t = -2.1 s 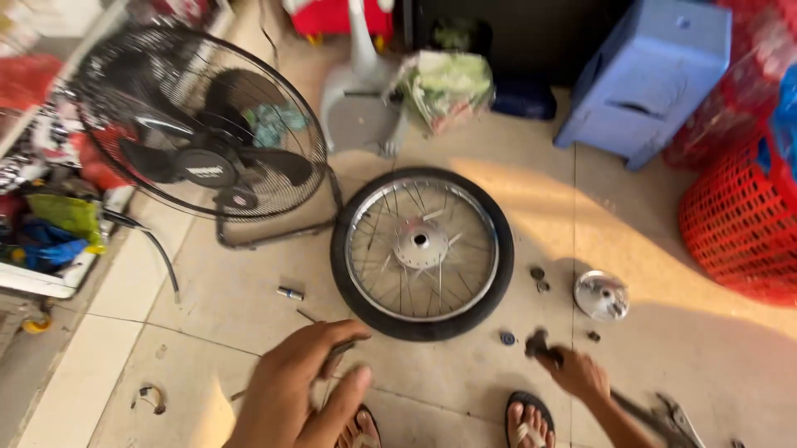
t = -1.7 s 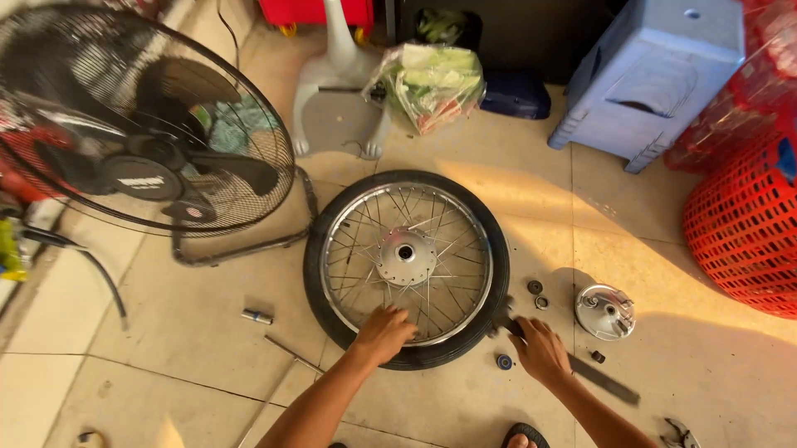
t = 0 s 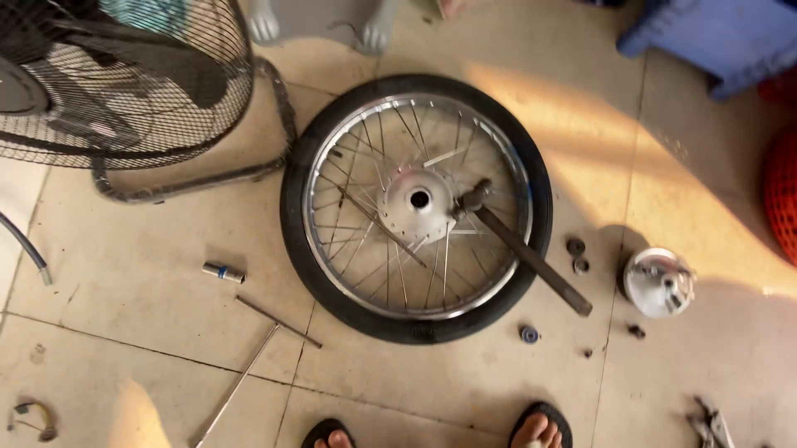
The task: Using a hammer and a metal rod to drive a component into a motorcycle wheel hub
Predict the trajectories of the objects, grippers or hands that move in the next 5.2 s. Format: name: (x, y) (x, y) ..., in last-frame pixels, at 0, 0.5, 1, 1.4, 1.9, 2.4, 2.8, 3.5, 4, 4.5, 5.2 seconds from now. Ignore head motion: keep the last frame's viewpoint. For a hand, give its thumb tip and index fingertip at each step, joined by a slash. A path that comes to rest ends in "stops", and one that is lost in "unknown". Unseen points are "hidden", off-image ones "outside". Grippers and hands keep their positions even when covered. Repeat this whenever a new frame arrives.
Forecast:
ball-peen hammer: (517, 246) (517, 246) (517, 246) (517, 246) (529, 170) (562, 99) (553, 137) (559, 226) (569, 202) (605, 191) (598, 211)
thin metal rod: (382, 228) (382, 228) (382, 228) (382, 228) (397, 172) (460, 155) (472, 154) (475, 172) (475, 165) (470, 165) (460, 162)
right hand: (492, 233)/(492, 213) (508, 175)/(505, 157) (606, 126)/(602, 91) (530, 205)/(545, 189) (482, 200)/(487, 177) (546, 143)/(539, 158) (552, 177)/(537, 187) (540, 238)/(523, 235) (552, 236)/(530, 236) (576, 226)/(553, 225) (567, 229)/(549, 238)

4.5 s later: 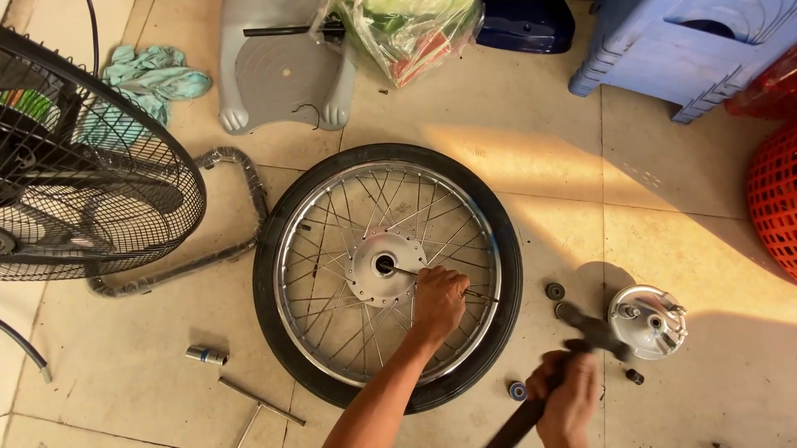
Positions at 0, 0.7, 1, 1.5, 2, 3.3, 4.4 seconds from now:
ball-peen hammer: (560, 377) (551, 389) (545, 393) (529, 381) (526, 385) (528, 397) outside
thin metal rod: (445, 284) (432, 286) (407, 324) (326, 359) (275, 335) (419, 354) (427, 370)
spoked motorcycle wheel: (386, 274) (386, 274) (386, 274) (374, 277) (364, 311) (373, 328) (373, 328)
left hand: (456, 284)/(460, 297) (451, 296)/(450, 295) (449, 316)/(441, 322) (359, 345)/(344, 330) (294, 348)/(298, 331) (451, 350)/(435, 359) (454, 351)/(429, 364)
right hand: (569, 345)/(544, 341) (561, 345)/(542, 355) (565, 360)/(544, 368) (529, 346)/(516, 358) (528, 349)/(517, 363) (531, 346)/(520, 361) (492, 436)/(477, 443)

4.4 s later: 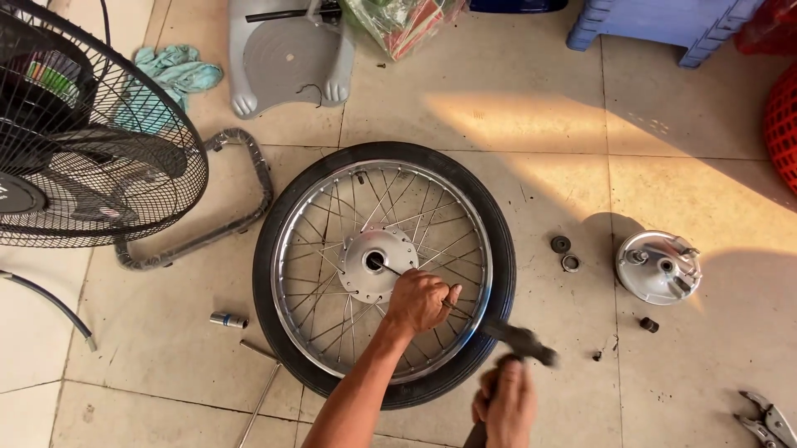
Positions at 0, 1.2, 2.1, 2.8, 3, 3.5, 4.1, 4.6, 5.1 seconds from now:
ball-peen hammer: (504, 380) (507, 384) (471, 380) (524, 433) (429, 389) (469, 396) (452, 384) stops
thin metal rod: (426, 291) (420, 293) (411, 287) (409, 284) (408, 307) (411, 290) stops
left hand: (459, 283)/(438, 300) (448, 282)/(431, 305) (442, 279)/(421, 302) (440, 284)/(419, 301) (440, 299)/(426, 309) (441, 289)/(423, 305) (439, 283)/(420, 300) stops
right hand: (502, 357)/(489, 365) (498, 361)/(484, 371) (489, 352)/(465, 369) (522, 398)/(496, 402) (423, 367)/(414, 387) (485, 382)/(459, 385) (467, 371)/(441, 378) (468, 373)/(444, 378) (471, 371)/(453, 391)

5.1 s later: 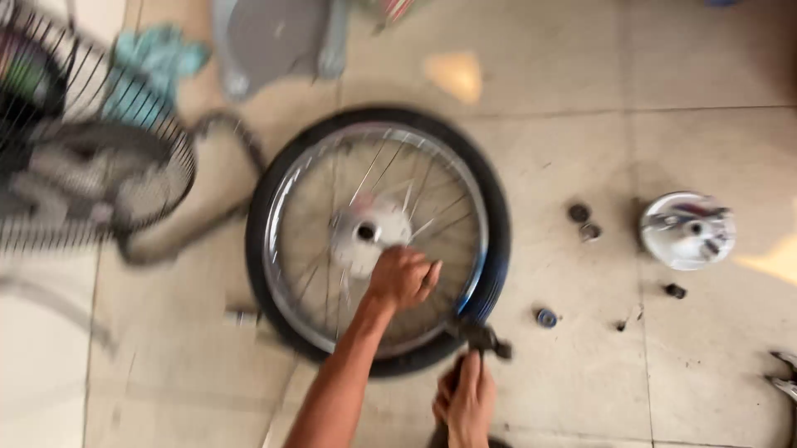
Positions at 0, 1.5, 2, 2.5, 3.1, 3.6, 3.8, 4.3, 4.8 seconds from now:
ball-peen hammer: (463, 371) (492, 357) (491, 365) (473, 395) (450, 387) (451, 390) (508, 433) (477, 406) (461, 382)
thin metal rod: (408, 276) (378, 325) (409, 292) (405, 291) (402, 293) (403, 295) (399, 291) (395, 298) (438, 318)
left hand: (443, 266)/(428, 283) (394, 328)/(378, 331) (439, 305)/(422, 308) (435, 289)/(414, 302) (428, 287)/(410, 304) (429, 288)/(412, 305) (421, 283)/(406, 301) (416, 285)/(401, 300) (454, 315)/(447, 318)
right hand: (478, 356)/(461, 377) (458, 331)/(474, 299) (478, 347)/(474, 354) (489, 386)/(463, 389) (466, 372)/(438, 381) (469, 376)/(442, 387) (494, 404)/(461, 430) (513, 402)/(483, 389) (431, 368)/(457, 358)

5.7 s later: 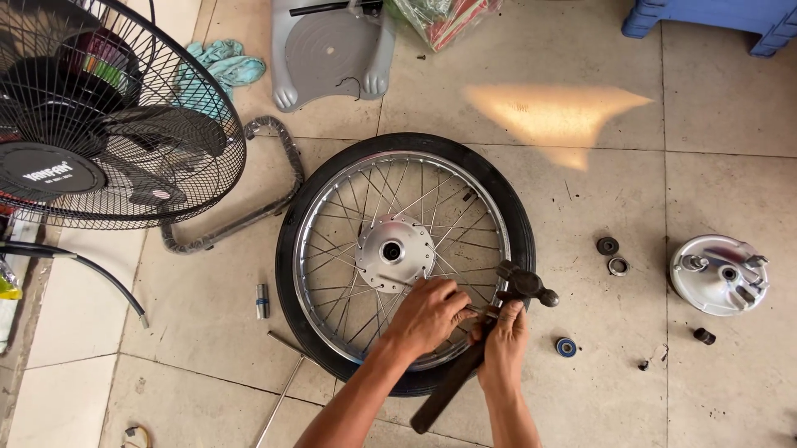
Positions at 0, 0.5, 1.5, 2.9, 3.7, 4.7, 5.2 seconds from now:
ball-peen hammer: (488, 339) (495, 360) (491, 381) (484, 390) (507, 431) (484, 376) (507, 380)
thin metal rod: (436, 296) (445, 282) (440, 297) (441, 296) (441, 295) (438, 283) (429, 280)
left hand: (468, 307)/(461, 298) (460, 292)/(455, 287) (462, 289)/(439, 298) (460, 283)/(441, 297) (460, 282)/(442, 298) (457, 269)/(442, 287) (451, 263)/(438, 284)
right hand: (514, 303)/(496, 301) (516, 338)/(491, 341) (505, 374)/(484, 357) (497, 383)/(482, 362) (512, 416)/(484, 439) (504, 355)/(483, 364) (511, 361)/(494, 372)

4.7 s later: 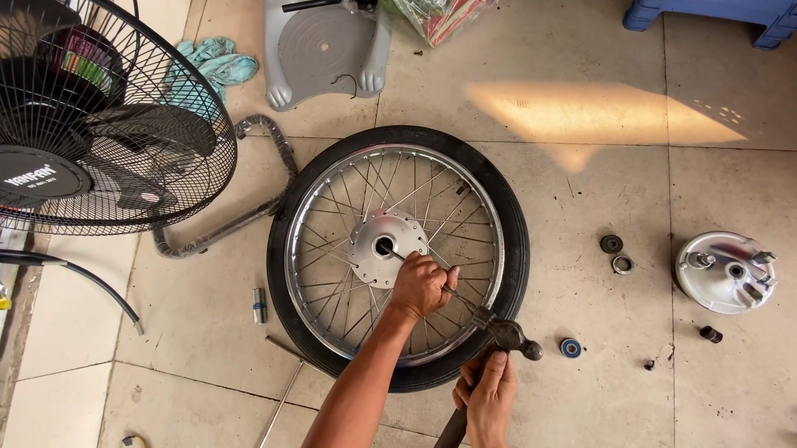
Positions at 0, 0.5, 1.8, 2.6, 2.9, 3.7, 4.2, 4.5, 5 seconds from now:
ball-peen hammer: (483, 373) (507, 377) (471, 365) (497, 372) (492, 376) (495, 373) (486, 381) (514, 388) (500, 389)
thin metal rod: (436, 281) (426, 277) (423, 291) (432, 287) (431, 281) (422, 287) (420, 289) (417, 283) (417, 281)
left hand: (454, 267)/(439, 285) (448, 260)/(436, 282) (455, 285)/(440, 299) (450, 269)/(438, 292) (455, 271)/(441, 295) (441, 272)/(427, 294) (439, 275)/(426, 292) (437, 268)/(425, 287) (440, 266)/(424, 292)
right hand: (503, 352)/(482, 361) (510, 358)/(493, 369) (459, 343)/(451, 356) (502, 352)/(484, 362) (509, 364)/(498, 374) (509, 347)/(488, 364) (491, 358)/(472, 369) (511, 364)/(495, 370) (510, 368)/(492, 379)

